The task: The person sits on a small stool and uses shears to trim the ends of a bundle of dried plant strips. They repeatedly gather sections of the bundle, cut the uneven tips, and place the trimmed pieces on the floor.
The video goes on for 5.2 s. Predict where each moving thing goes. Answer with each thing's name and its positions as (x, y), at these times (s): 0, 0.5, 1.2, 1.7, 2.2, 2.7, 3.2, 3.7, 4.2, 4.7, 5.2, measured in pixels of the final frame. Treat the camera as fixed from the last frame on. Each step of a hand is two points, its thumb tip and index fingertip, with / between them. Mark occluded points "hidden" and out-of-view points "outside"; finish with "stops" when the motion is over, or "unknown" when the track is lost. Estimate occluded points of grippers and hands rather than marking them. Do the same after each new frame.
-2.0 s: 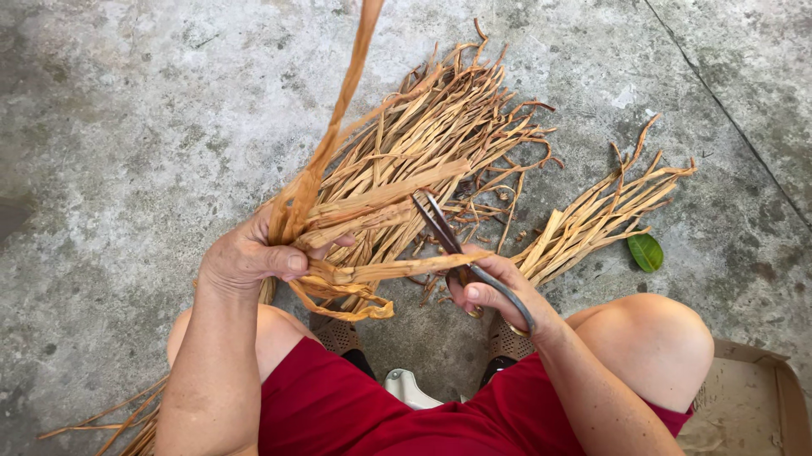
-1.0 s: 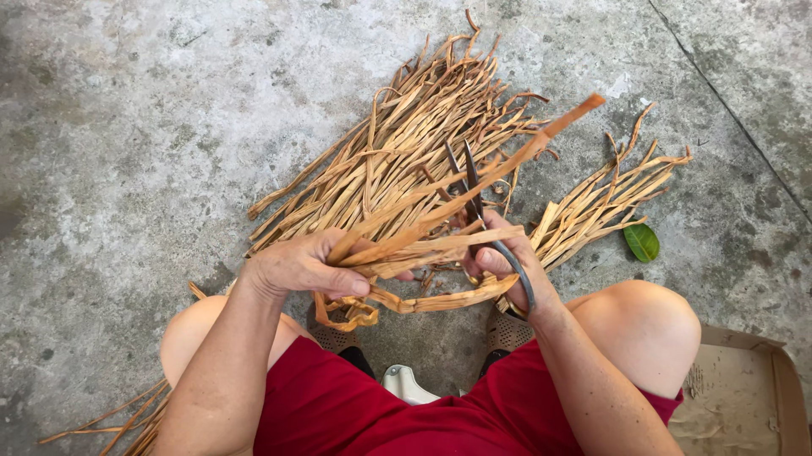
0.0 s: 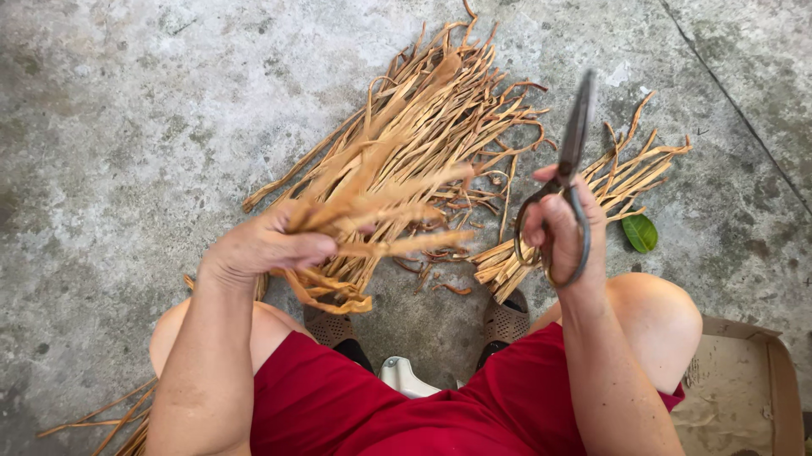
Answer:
metal shears: (563, 184) (427, 257) (483, 187) (487, 176) (445, 190) (550, 116) outside outside (773, 195) (689, 191) (677, 157)
bunch of flat dried plant strips: (324, 225) (272, 208) (257, 219) (268, 193) (402, 156) (499, 169) (608, 173) (573, 210) (567, 215) stops
left hand: (331, 250)/(353, 231) (277, 220)/(312, 192) (268, 236)/(290, 220) (279, 164)/(313, 146) (403, 119)/(434, 128) (496, 240)/(490, 193) (562, 223)/(567, 206) (533, 259)/(520, 239) (451, 232)/(443, 222) (375, 236)/(366, 218) (366, 220)/(355, 217)
right hand: (543, 200)/(536, 182) (436, 270)/(410, 258) (467, 203)/(462, 182) (481, 203)/(472, 171) (414, 227)/(426, 176) (507, 115)/(521, 89) outside outside unknown

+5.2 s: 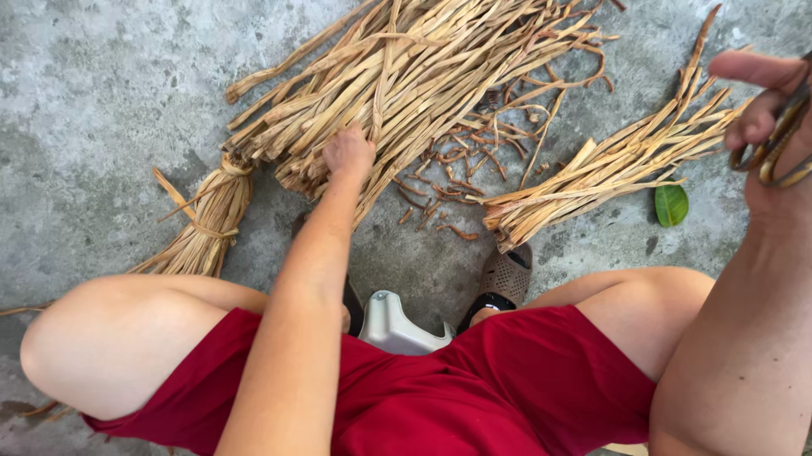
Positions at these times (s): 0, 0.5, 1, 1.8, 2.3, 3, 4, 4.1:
metal shears: (780, 133) (779, 154) (784, 161) (729, 58) (527, 171) (486, 199) (449, 279) (449, 272)
bunch of dried plant strips with curly tips: hidden hidden (395, 123) (361, 80) (381, 72) (421, 99) (331, 70) (346, 74)
left hand: (374, 138)/(362, 132) (383, 125)/(367, 110) (375, 209)/(352, 186) (353, 55)/(389, 51) (374, 57)/(409, 53) (441, 86)/(474, 102) outside outside
right hand: outside/(737, 99) (809, 89)/(760, 101) outside/(790, 81) (647, 77)/(729, 17) (463, 239)/(515, 154) (433, 220)/(479, 157) (451, 295)/(439, 265) (445, 302)/(434, 265)

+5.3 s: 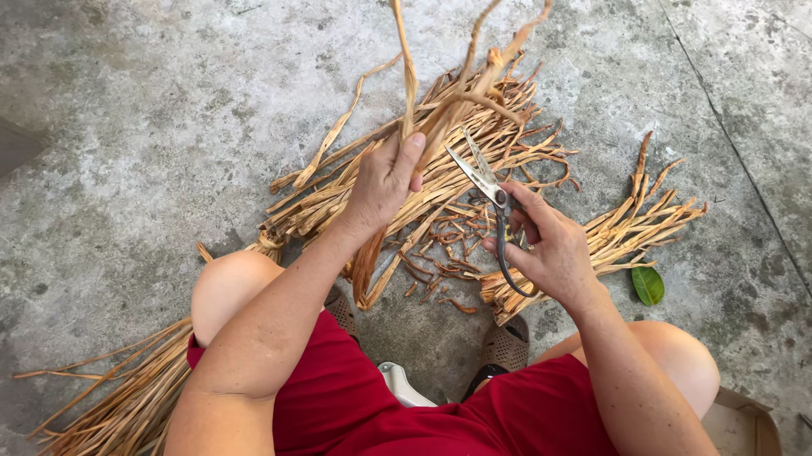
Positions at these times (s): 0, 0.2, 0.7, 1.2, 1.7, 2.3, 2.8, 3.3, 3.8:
metal shears: (500, 200) (506, 194) (504, 194) (506, 218) (557, 190) (510, 211) (555, 190) (495, 202) (518, 197)
bunch of dried plant strips with curly tips: (412, 152) (421, 150) (433, 154) (430, 155) (373, 161) (391, 186) (319, 161) (303, 157) (291, 157)
left hand: (418, 135)/(430, 156) (431, 150)/(438, 152) (446, 169)/(446, 158) (446, 170)/(456, 139) (397, 169)/(403, 142) (410, 203)/(420, 177) (334, 154)/(351, 149) (309, 144)/(335, 140) (297, 138)/(329, 135)
right hand: (486, 244)/(508, 181) (490, 234)/(512, 176) (495, 235)/(512, 176) (488, 244)/(498, 196) (538, 210)/(537, 177) (497, 240)/(498, 196) (549, 209)/(530, 190) (503, 215)/(475, 203) (508, 204)/(495, 202)

